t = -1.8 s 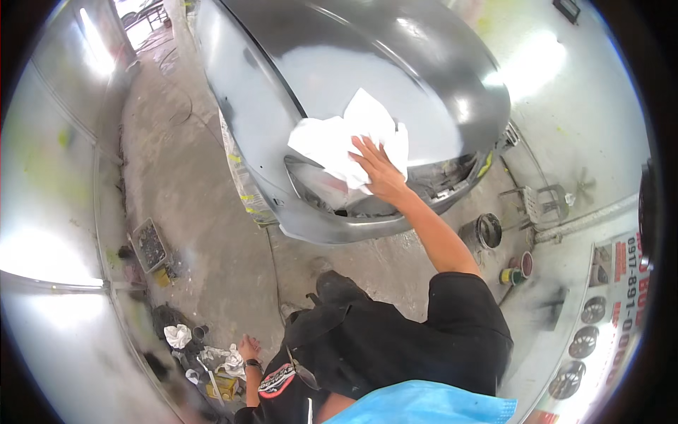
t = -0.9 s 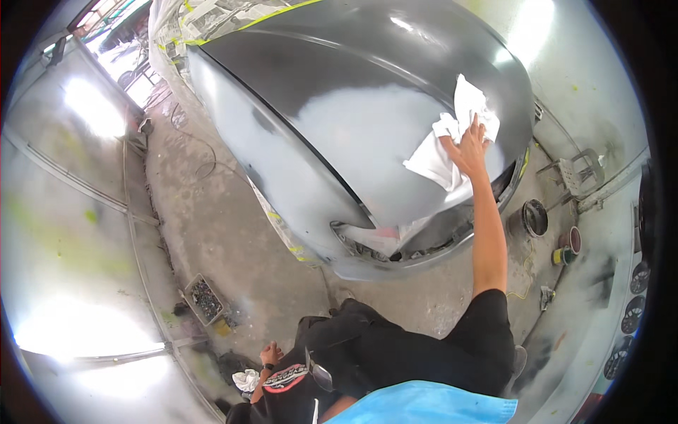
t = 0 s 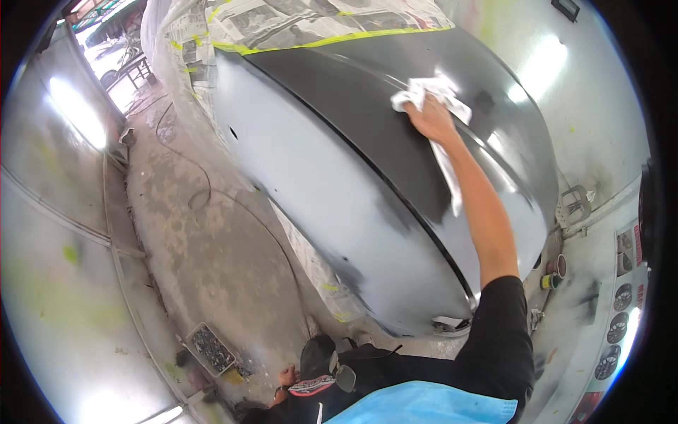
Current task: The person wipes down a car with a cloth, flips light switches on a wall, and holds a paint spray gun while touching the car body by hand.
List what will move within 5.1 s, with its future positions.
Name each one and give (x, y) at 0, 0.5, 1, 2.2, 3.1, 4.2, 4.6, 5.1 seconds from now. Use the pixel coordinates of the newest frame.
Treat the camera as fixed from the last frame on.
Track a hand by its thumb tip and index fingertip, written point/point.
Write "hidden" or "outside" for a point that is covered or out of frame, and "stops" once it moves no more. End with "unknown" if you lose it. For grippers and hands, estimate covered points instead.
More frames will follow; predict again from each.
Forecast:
white cloth: (432, 101) (205, 63) (393, 147) (477, 91) (521, 162) (374, 91) (522, 213) (525, 246)
left hand: (292, 363)/(296, 369) (280, 370)/(286, 374) (270, 342)/(273, 345) (283, 334)/(284, 340) (282, 341)/(282, 345) (273, 337)/(274, 341) (283, 336)/(278, 332) (274, 360)/(271, 360)
right hand: (404, 102)/(423, 94) (250, 69)/(264, 48) (392, 193)/(403, 165) (472, 91)/(481, 92) (511, 176)/(518, 169) (351, 132)/(369, 112) (516, 232)/(531, 222) (521, 255)/(528, 244)

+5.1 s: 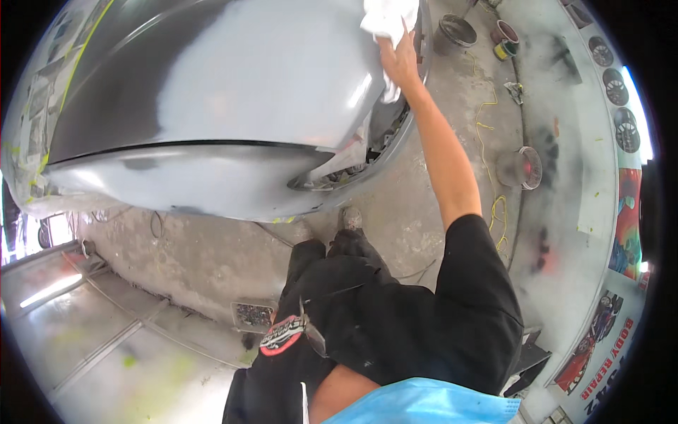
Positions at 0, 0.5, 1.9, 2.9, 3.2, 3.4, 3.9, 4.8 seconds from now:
white cloth: (388, 21) (340, 78) (407, 284) (486, 402) (486, 402) (486, 402) hidden hidden
metal paint spray gun: (503, 348) (503, 348) (503, 348) (503, 348) (497, 349) (506, 347) (540, 313) (489, 215)
left hand: (275, 294)/(278, 295) (257, 258)/(263, 258) (391, 298)/(395, 292) (362, 245)/(353, 248) (352, 261)/(338, 261) (361, 261)/(346, 260) (487, 263)/(486, 250) (455, 194)/(456, 191)
right hand: (376, 34)/(385, 17) (321, 147)/(325, 102) (438, 317)/(436, 313) (479, 343)/(475, 352) (477, 342)/(472, 347) (490, 342)/(482, 345) (506, 308)/(508, 305) (467, 231)/(450, 226)

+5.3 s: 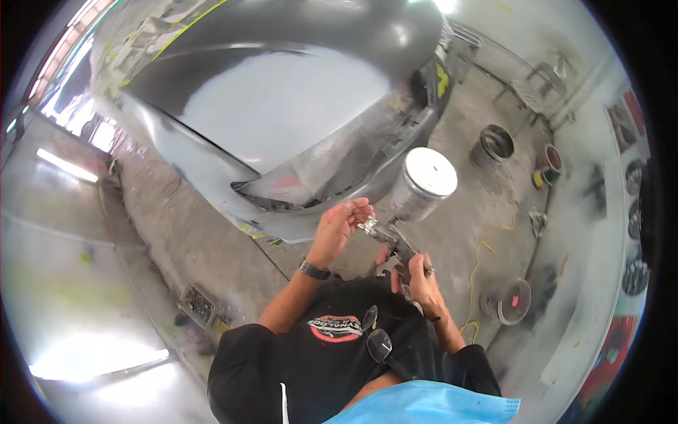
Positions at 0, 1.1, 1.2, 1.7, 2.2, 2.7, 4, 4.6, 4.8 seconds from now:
metal paint spray gun: (405, 217) (355, 172) (353, 172) (337, 181) (318, 182) (313, 188) outside outside outside
left hand: (348, 202)/(367, 202) (365, 255)/(361, 253) (364, 255)/(361, 253) (313, 202)/(326, 203) (292, 171)/(307, 175) (297, 173)/(308, 190) (326, 418)/(331, 405) outside outside
right hand: (415, 253)/(385, 261) (382, 196)/(357, 192) (379, 195)/(354, 192) (361, 211)/(349, 219) (343, 220)/(339, 224) (339, 226)/(337, 228) (378, 393)/(373, 384) outside outside

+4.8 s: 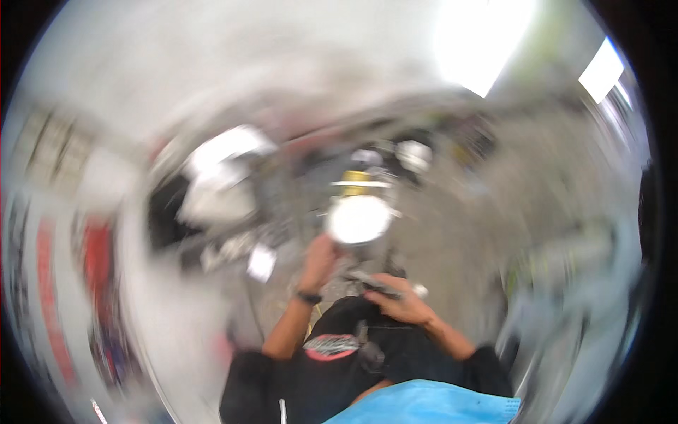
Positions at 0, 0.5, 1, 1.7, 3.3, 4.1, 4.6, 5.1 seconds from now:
metal paint spray gun: (362, 254) (372, 185) (345, 174) (344, 183) (319, 186) (335, 194) (473, 273) (456, 358)
left hand: (342, 248)/(343, 247) (242, 205)/(242, 201) (120, 172)/(106, 164) (96, 153)/(87, 142) (62, 121)/(42, 115) unknown
right hand: (368, 295)/(366, 283) (377, 216)/(372, 218) (339, 202)/(341, 205) (331, 206)/(335, 209) (305, 207)/(309, 214) (314, 218)/(315, 217) (442, 282)/(432, 283) (433, 348)/(429, 338)

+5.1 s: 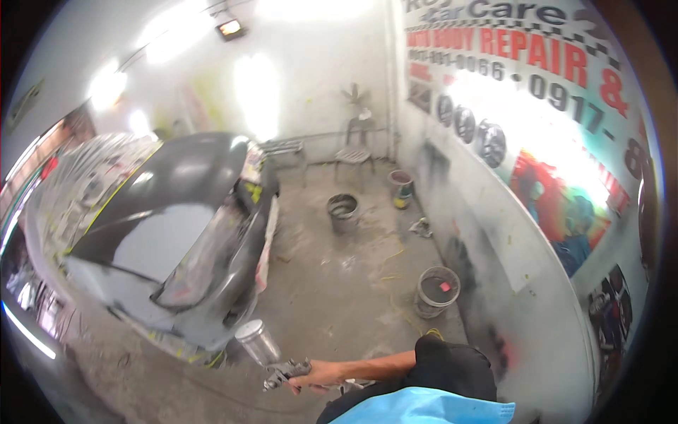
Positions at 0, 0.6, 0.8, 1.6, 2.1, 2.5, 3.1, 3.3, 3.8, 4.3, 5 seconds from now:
metal paint spray gun: (270, 360) (286, 389) (281, 396) (288, 365) (282, 351) (266, 346) (216, 298) (210, 289) (210, 274) (226, 244) (247, 257)
left hand: outside/(265, 420) (271, 410)/(284, 406) (259, 406)/(273, 400) outside (269, 405)/(282, 401) (232, 355)/(243, 353) (205, 331)/(208, 331) (183, 328)/(179, 328) (194, 304)/(193, 301) (186, 261)/(172, 241) (214, 299)/(220, 296)
right hand: (290, 384)/(293, 390) (310, 410)/(313, 416) (305, 416)/(306, 419) (294, 386)/(296, 390) (289, 370)/(291, 378) (273, 366)/(280, 371) (218, 311)/(222, 320) (211, 304)/(212, 311) (206, 288)/(212, 295) (225, 258)/(224, 269) (239, 274)/(241, 278)

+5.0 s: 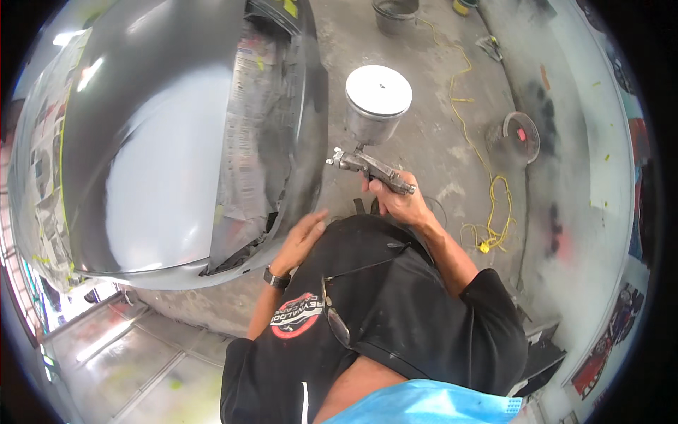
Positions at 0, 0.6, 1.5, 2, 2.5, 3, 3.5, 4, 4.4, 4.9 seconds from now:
metal paint spray gun: (369, 138) (379, 162) (363, 147) (360, 158) (352, 163) (346, 162) (352, 159) (345, 166) (341, 168) (337, 176)
left hand: (324, 227)/(321, 209) (354, 260)/(348, 256) (363, 187)/(339, 178) (342, 200)/(327, 188) (338, 187)/(325, 179) (337, 184)/(325, 176) (343, 176)/(327, 173) (335, 195)/(322, 190) (334, 196)/(321, 190) (328, 202)/(316, 198)
right hand: (372, 182)/(366, 180) (378, 194)/(378, 184) (372, 172)/(361, 165) (369, 178)/(362, 174) (360, 182)/(355, 179) (352, 183)/(345, 175) (358, 180)/(350, 172) (355, 188)/(348, 178) (351, 191)/(346, 181) (352, 197)/(345, 187)

